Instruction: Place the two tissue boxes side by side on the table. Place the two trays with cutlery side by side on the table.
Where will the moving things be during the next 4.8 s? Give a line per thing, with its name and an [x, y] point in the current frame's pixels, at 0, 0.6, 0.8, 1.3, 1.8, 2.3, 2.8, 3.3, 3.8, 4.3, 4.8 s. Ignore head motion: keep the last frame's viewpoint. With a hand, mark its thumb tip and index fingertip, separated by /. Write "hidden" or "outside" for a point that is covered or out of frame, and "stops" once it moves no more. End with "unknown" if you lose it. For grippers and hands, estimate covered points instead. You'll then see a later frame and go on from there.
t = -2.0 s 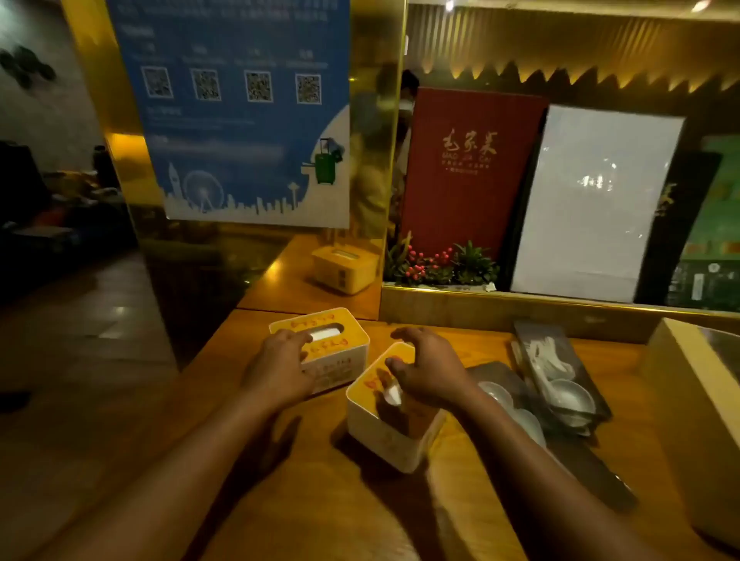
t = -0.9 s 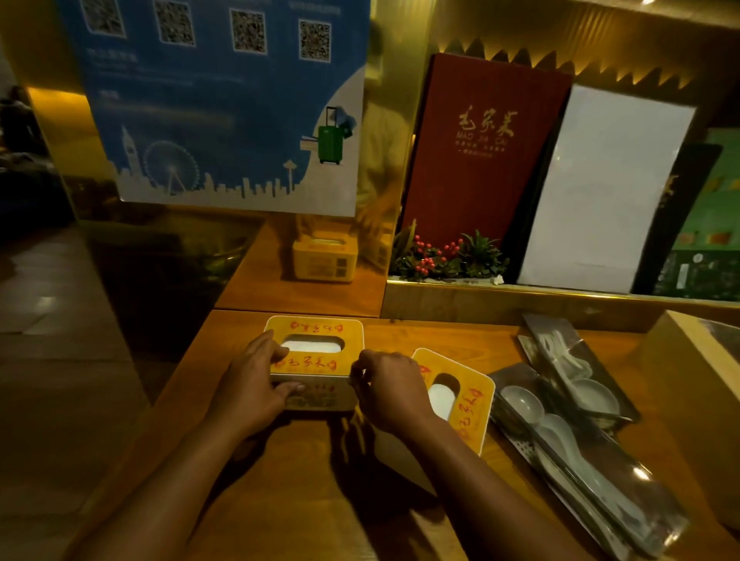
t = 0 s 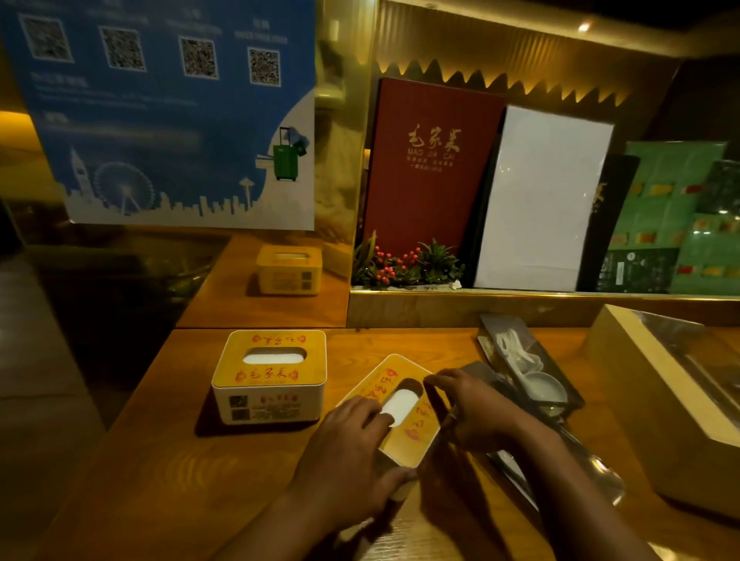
yellow-topped tissue box: [391, 416] [394, 396] [391, 395] [381, 395] stops
gray tray with long spoons and cup: [555, 445] [555, 445] [555, 445] [519, 444] [502, 412] [497, 405] [495, 405] [493, 411] [495, 424] [489, 432] [489, 432]
gray tray with small spoons and bowl: [526, 365] [526, 365] [526, 365] [526, 365] [526, 365] [526, 365] [530, 370] [557, 409] [563, 418] [553, 419] [553, 419]
wooden cutlery box with clear lid: [673, 399] [673, 399] [673, 399] [673, 399] [673, 399] [673, 399] [673, 399] [673, 399] [673, 399] outside outside
left hand: [420, 466]/[399, 407] [386, 416]/[372, 364] [380, 411]/[370, 363] [471, 447]/[459, 381] [539, 452]/[517, 405] [526, 434]/[495, 390] [519, 435]/[498, 391] [524, 446]/[500, 402] [533, 463]/[507, 414] outside/[723, 417] outside
right hand: [440, 432]/[424, 382] [404, 419]/[432, 401] [404, 417]/[432, 401] [557, 466]/[547, 397] [534, 487]/[522, 418] [560, 450]/[540, 392] [557, 415]/[556, 380] [610, 470]/[593, 428] [616, 482]/[603, 432] outside outside

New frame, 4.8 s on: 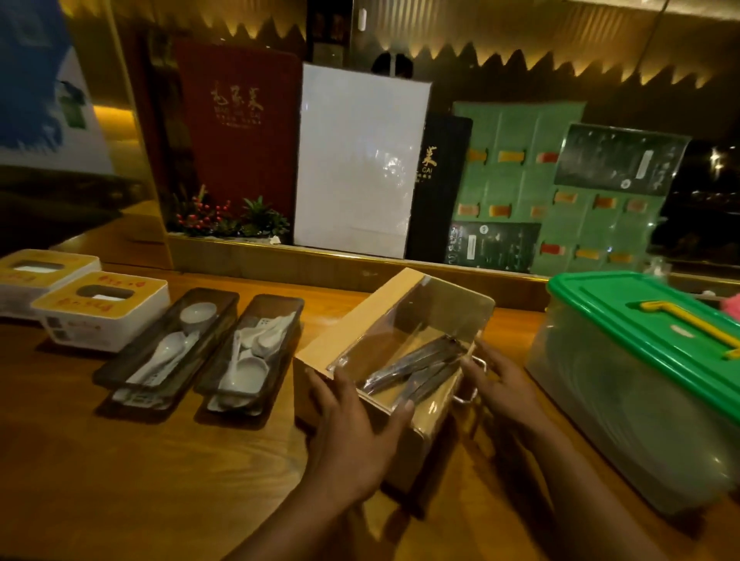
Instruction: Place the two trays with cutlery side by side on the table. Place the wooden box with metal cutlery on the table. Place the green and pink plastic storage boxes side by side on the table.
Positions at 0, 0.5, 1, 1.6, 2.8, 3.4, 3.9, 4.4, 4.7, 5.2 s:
wooden cutlery box with clear lid: [395, 364] [402, 361] [412, 361] [411, 380] [500, 376] stops
green-lidded plastic storage box: [647, 382] [647, 382] [647, 382] [647, 382] [613, 367] [614, 363] [613, 356] stops
pink-lidded plastic storage box: [732, 307] [732, 307] [732, 307] [732, 307] [732, 307] [732, 307] [732, 307] outside outside outside
left hand: [409, 397]/[338, 356] [339, 348]/[312, 314] [320, 325]/[328, 315] [318, 339]/[322, 323] outside/[633, 332] [737, 392]/[630, 329] outside outside outside outside
right hand: [463, 357]/[474, 335] [472, 360]/[498, 315] [471, 388]/[507, 340] [488, 413]/[522, 363] outside outside outside outside outside outside

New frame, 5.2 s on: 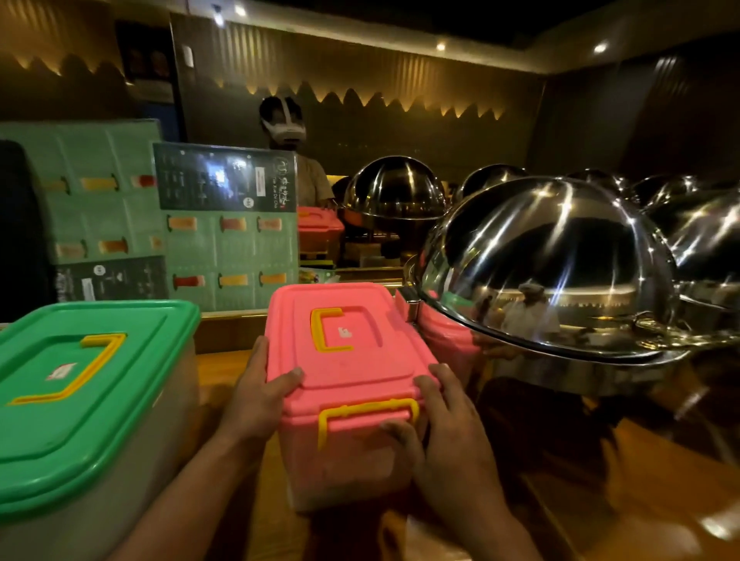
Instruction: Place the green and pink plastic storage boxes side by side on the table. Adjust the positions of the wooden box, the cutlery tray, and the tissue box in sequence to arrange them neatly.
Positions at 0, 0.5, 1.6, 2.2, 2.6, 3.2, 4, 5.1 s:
green-lidded plastic storage box: [81, 416] [81, 416] [81, 416] [95, 425] [168, 399] [189, 387] [199, 380] [199, 380]
pink-lidded plastic storage box: [347, 379] [346, 367] [350, 347] stops
left hand: [305, 373]/[293, 334] [301, 357]/[293, 324] [94, 401]/[98, 353] outside [10, 499]/[47, 363] [77, 463]/[90, 351] outside outside
right hand: [391, 415]/[417, 378] [378, 398]/[408, 362] [177, 452]/[208, 403] outside/[103, 423] [108, 467]/[203, 398] [144, 441]/[234, 373] outside/[29, 448] outside

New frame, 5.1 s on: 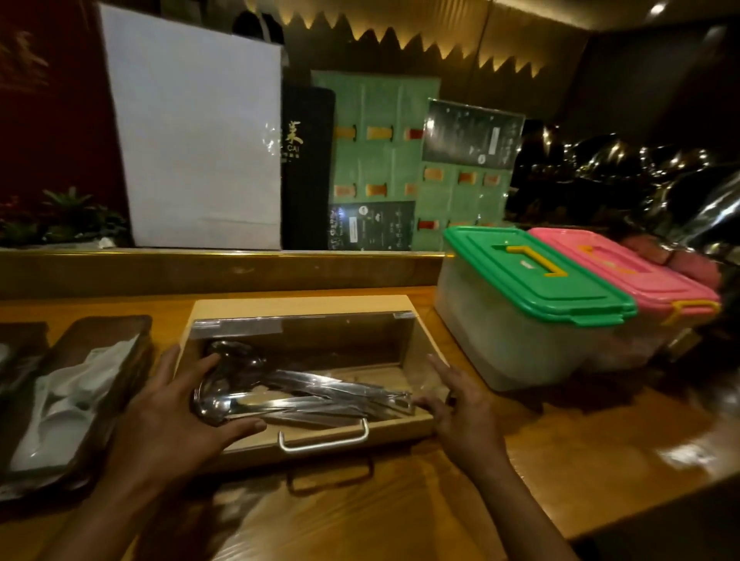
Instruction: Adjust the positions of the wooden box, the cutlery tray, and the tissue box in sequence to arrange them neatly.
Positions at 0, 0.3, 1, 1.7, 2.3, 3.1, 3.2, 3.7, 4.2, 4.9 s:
gray tray with small spoons and bowl: [75, 399] [75, 399] [75, 399] [75, 399] [44, 381] [149, 389] [177, 388] [239, 379] [249, 378] [256, 375]
wooden cutlery box with clear lid: [310, 376] [348, 361] [377, 349] [388, 346] [399, 345] stops
left hand: [266, 427]/[222, 354] [319, 402]/[274, 337] [369, 380]/[325, 325] [360, 380]/[323, 320] [103, 396]/[94, 355] [139, 412]/[130, 355] [164, 407]/[159, 353] [217, 398]/[209, 344] [227, 397]/[217, 341] [139, 387]/[134, 343]
right hand: [418, 397]/[432, 352] [448, 380]/[466, 349] [480, 360]/[498, 333] [478, 361]/[496, 337] [119, 458]/[131, 411] [173, 458]/[191, 415] [196, 457]/[214, 413] [242, 462]/[264, 420] [249, 455]/[272, 410] [125, 468]/[150, 426]

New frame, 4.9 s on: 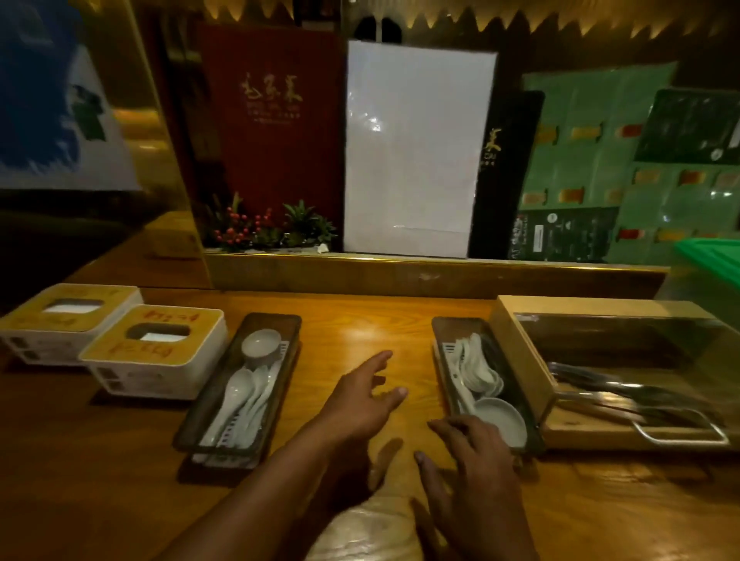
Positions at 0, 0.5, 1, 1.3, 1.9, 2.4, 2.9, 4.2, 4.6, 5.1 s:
yellow-topped tissue box: [156, 349] [156, 349] [156, 349] [156, 349] [156, 349] [156, 349] [156, 349] [327, 344] [336, 342] [336, 341]
gray tray with long spoons and cup: [243, 387] [259, 386] [336, 400] [395, 398] [412, 387] [408, 387] [401, 380] stops
left hand: [405, 386]/[390, 344] [220, 385]/[226, 354] [306, 415]/[306, 366] [377, 413]/[370, 372] [399, 401]/[398, 370] [401, 399]/[398, 366] [256, 371]/[264, 344] [283, 363]/[282, 312] [297, 360]/[293, 311] [296, 364]/[289, 310]
right hand: [418, 461]/[428, 426] [207, 462]/[246, 391] [344, 483]/[353, 416] [388, 507]/[412, 437] [415, 498]/[435, 428] [410, 464]/[432, 402] [255, 406]/[281, 369] [330, 359]/[356, 332] [348, 358]/[371, 332] [347, 361]/[370, 335]

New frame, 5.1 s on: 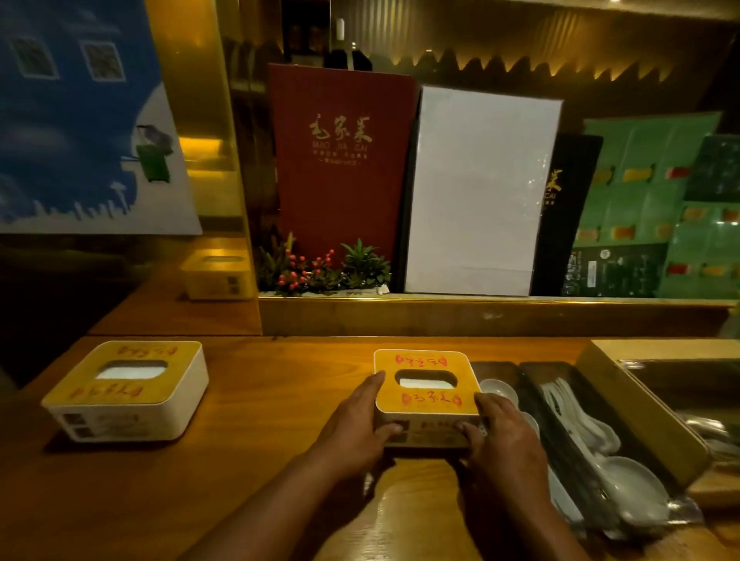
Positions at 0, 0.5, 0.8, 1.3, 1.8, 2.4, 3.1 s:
yellow-topped tissue box: [129, 389] [129, 389] [137, 382] [221, 390] [313, 394] [321, 391] [320, 393]
left hand: [398, 427]/[380, 365] [232, 413]/[233, 370] [109, 422]/[93, 357] [191, 434]/[165, 366] [285, 440]/[263, 366] [295, 439]/[276, 369] [295, 440]/[273, 372]
right hand: [460, 423]/[477, 391] [245, 422]/[261, 380] [130, 422]/[163, 364] [232, 435]/[256, 376] [339, 429]/[358, 398] [347, 429]/[366, 398] [349, 425]/[363, 400]

